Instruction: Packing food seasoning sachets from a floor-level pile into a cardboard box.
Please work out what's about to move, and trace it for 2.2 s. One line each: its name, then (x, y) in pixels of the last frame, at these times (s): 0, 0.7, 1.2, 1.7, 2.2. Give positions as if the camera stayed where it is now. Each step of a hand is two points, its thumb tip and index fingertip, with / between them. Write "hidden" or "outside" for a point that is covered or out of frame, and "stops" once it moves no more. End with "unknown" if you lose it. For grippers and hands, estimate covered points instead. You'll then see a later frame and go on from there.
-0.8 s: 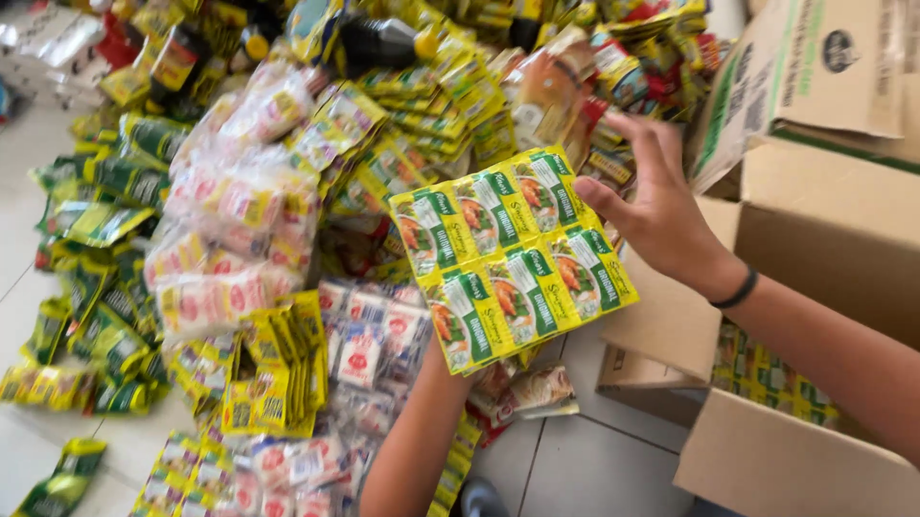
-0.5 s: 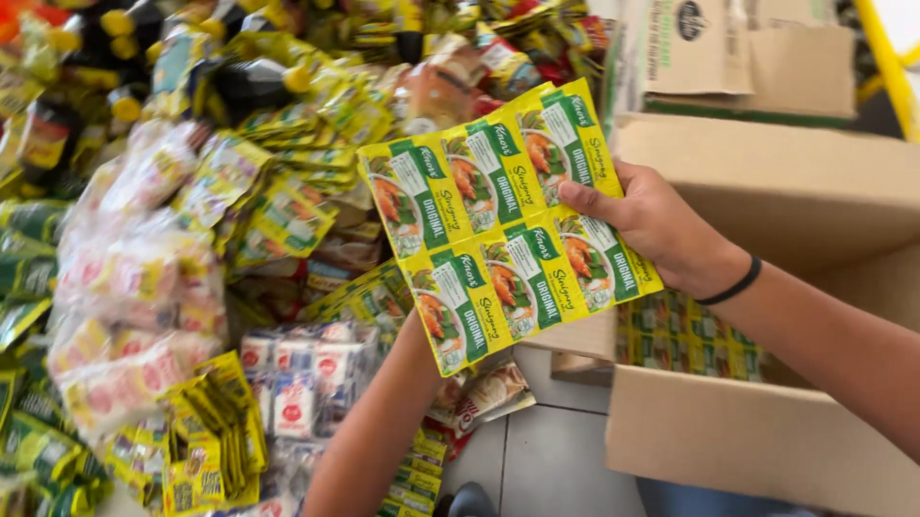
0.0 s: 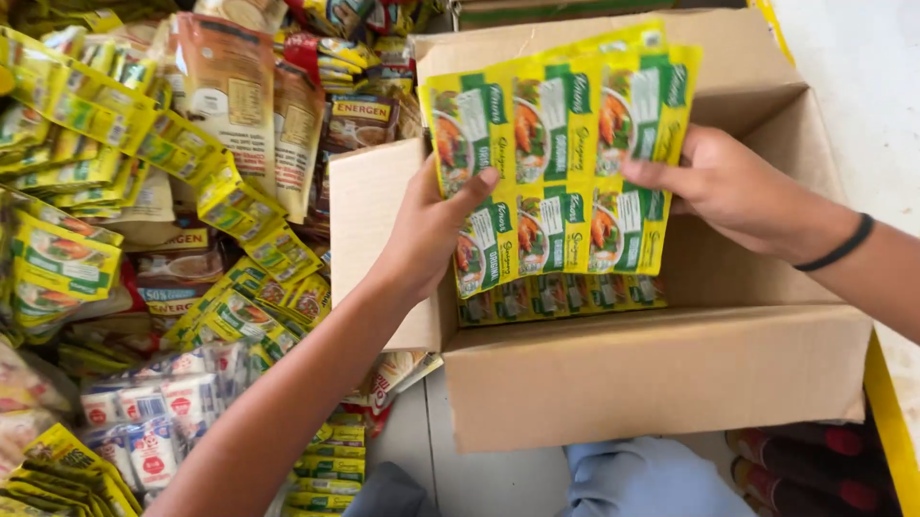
stack of yellow-green Knorr seasoning sachet sheets: (553, 169) (568, 240) (532, 262) (610, 189) (605, 159)
left hand: (493, 175)/(493, 144) (524, 228)/(487, 200) (462, 195)/(441, 143) (608, 233)/(585, 146) (577, 214)/(570, 193)
right hand: (629, 164)/(605, 157) (616, 240)/(609, 240) (574, 252)/(570, 252) (648, 208)/(637, 201) (708, 173)/(669, 128)

